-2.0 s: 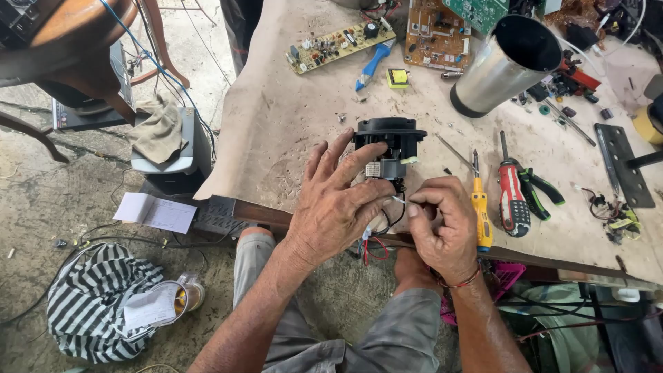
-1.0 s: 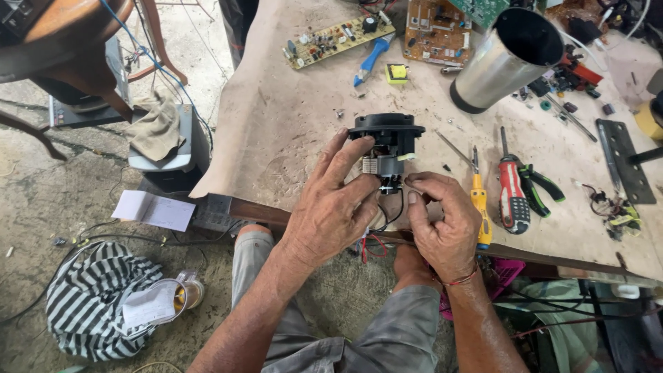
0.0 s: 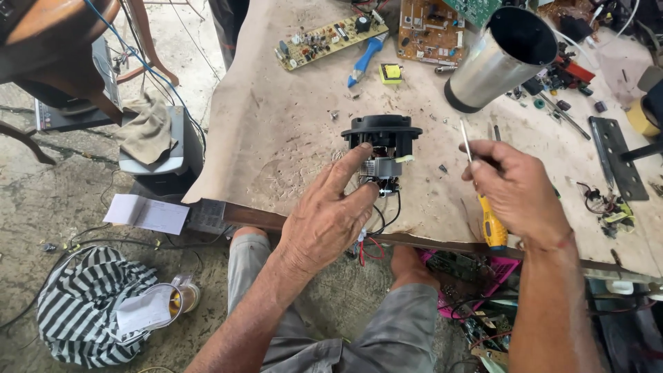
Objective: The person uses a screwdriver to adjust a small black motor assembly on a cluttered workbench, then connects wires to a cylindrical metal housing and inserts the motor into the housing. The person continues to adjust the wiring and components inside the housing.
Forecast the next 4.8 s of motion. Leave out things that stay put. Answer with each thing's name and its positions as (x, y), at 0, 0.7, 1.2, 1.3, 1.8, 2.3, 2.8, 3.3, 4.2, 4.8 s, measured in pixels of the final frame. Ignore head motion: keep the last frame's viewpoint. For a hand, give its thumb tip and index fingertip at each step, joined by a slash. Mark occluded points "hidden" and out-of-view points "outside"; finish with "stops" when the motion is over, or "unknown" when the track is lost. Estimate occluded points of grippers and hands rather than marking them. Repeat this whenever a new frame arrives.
thin silver screwdriver shaft: (467, 145) (464, 193) (449, 186) (448, 186) (443, 188) (441, 188) (444, 190) (443, 193) stops
right hand: (474, 166)/(462, 148) (446, 200)/(441, 192) (429, 190)/(427, 185) (429, 188)/(425, 184) (424, 189)/(427, 184) (424, 191)/(425, 184) (425, 192)/(425, 188) (420, 193)/(420, 189) (421, 193)/(421, 188) (417, 194)/(415, 191)

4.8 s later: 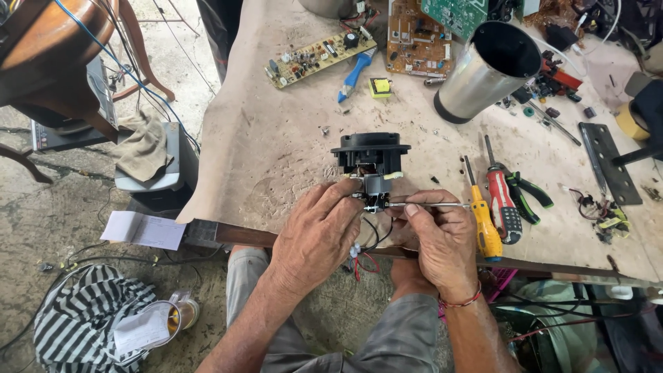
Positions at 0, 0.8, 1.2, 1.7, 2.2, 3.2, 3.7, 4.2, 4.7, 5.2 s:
left hand: (357, 211)/(361, 209) (359, 210)/(360, 209) (358, 211)/(361, 213) (360, 214)/(366, 211) (371, 211)/(367, 214) (372, 206)/(371, 210) (368, 203)/(371, 208) (375, 207)/(371, 210) (358, 211)/(373, 199) (350, 169)/(357, 138)
right hand: (407, 203)/(406, 200) (406, 204)/(404, 200) (404, 201)/(404, 198) (409, 201)/(407, 199) (407, 204)/(404, 199) (412, 201)/(408, 197) (409, 201)/(404, 195) (406, 197)/(399, 193) (416, 200)/(409, 195) (427, 196)/(415, 196)

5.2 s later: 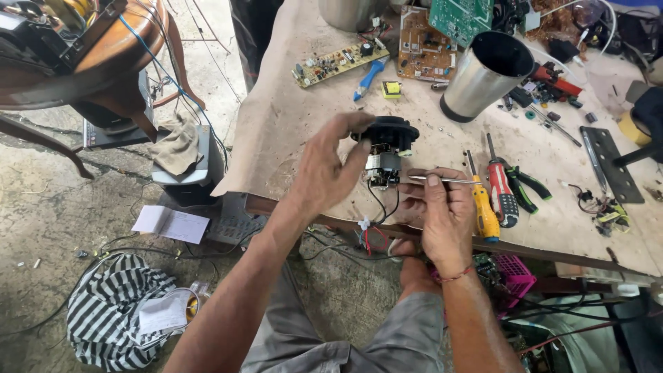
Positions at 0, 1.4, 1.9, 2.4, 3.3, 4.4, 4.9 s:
black motor assembly: (386, 149) (376, 138) stops
thin silver screwdriver shaft: (443, 179) (504, 145) stops
left hand: (366, 145)/(373, 120) (366, 104)/(374, 117) (368, 102)/(374, 125) (370, 95)/(375, 118) (372, 102)/(376, 123) (369, 104)/(373, 125) (366, 101)/(372, 123)
right hand: (433, 173)/(422, 174) (434, 199)/(432, 185) (407, 182)/(401, 179) (414, 181)/(410, 179) stops

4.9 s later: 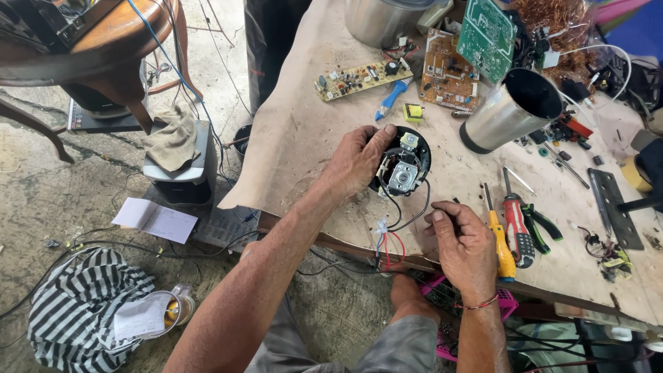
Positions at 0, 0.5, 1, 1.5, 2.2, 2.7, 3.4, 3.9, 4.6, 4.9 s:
black motor assembly: (400, 162) (400, 163) (402, 163) (400, 169) (409, 174) (408, 174) (416, 176) stops
left hand: (400, 128)/(398, 148) (396, 128)/(394, 149) (402, 126)/(401, 145) (408, 153)/(395, 135) (429, 174)/(411, 136) (368, 192)/(357, 157) (420, 164)/(405, 136) (446, 160)/(416, 150) (444, 160)/(418, 142) (400, 152)/(376, 167)
right hand: (437, 212)/(433, 206) (438, 212)/(434, 208) (438, 212)/(435, 208) (441, 214)/(436, 209) (408, 320)/(402, 309) (394, 323)/(387, 315) (372, 333)/(367, 328) (370, 335)/(365, 327) (367, 341)/(361, 333) (370, 344)/(364, 337)

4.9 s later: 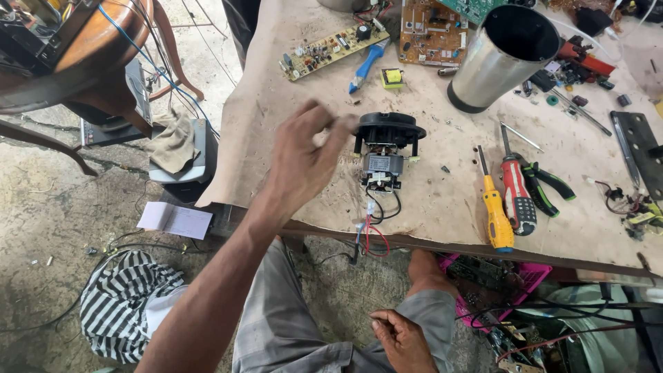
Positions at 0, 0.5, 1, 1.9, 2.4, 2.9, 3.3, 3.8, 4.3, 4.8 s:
power cord wiring with small switch board: (371, 232) (371, 232) (372, 237) (395, 245) (392, 249) (374, 240) (369, 239) (390, 246) (402, 241) (398, 227)
left hand: (352, 125)/(335, 145) (328, 275)/(322, 258) (359, 259)/(355, 259) (380, 277)/(376, 268) (373, 278)/(372, 269) (350, 261)/(352, 255) (342, 263)/(344, 258) (357, 276)/(342, 248) (390, 280)/(387, 273) (385, 252)/(401, 240)
right hand: (375, 322)/(370, 314) (373, 319)/(368, 310) (396, 316)/(387, 305) (418, 242)/(416, 240) (421, 263)/(419, 255) (377, 279)/(378, 262) (363, 268)/(364, 248) (421, 276)/(417, 271) (429, 274)/(423, 269) (433, 264)/(424, 251)

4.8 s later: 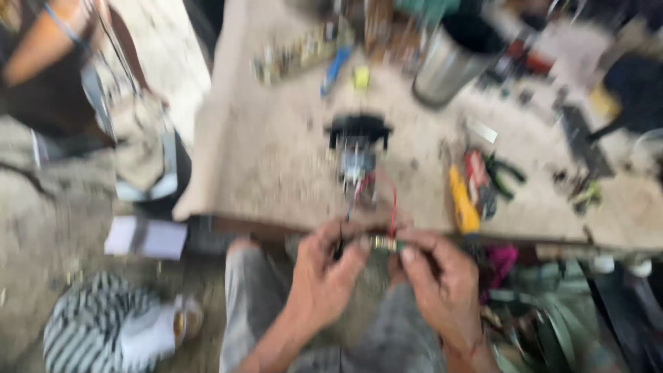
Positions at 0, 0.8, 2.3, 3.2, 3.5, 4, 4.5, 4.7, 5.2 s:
cylindrical steel housing: (457, 60) (457, 60) (513, 85) (491, 154) (479, 169) (511, 168) (553, 276) (531, 279) (533, 256)
power cord wiring with small switch board: (374, 219) (344, 203) (354, 200) (358, 204) stops
left hand: (363, 243)/(378, 230) (322, 202)/(315, 210) (329, 224)/(325, 210) (434, 244)/(434, 171) (432, 260)/(433, 176) (387, 214)/(386, 158) (450, 175)/(519, 189) (505, 188)/(503, 210) (517, 177)/(552, 196)
right hand: (409, 251)/(400, 240) (428, 247)/(397, 244) (594, 20)/(560, 18) (572, 105)/(519, 101) (561, 118)/(510, 108) (610, 221)/(577, 111) (470, 331)/outside (513, 316)/outside (645, 279)/(585, 217)

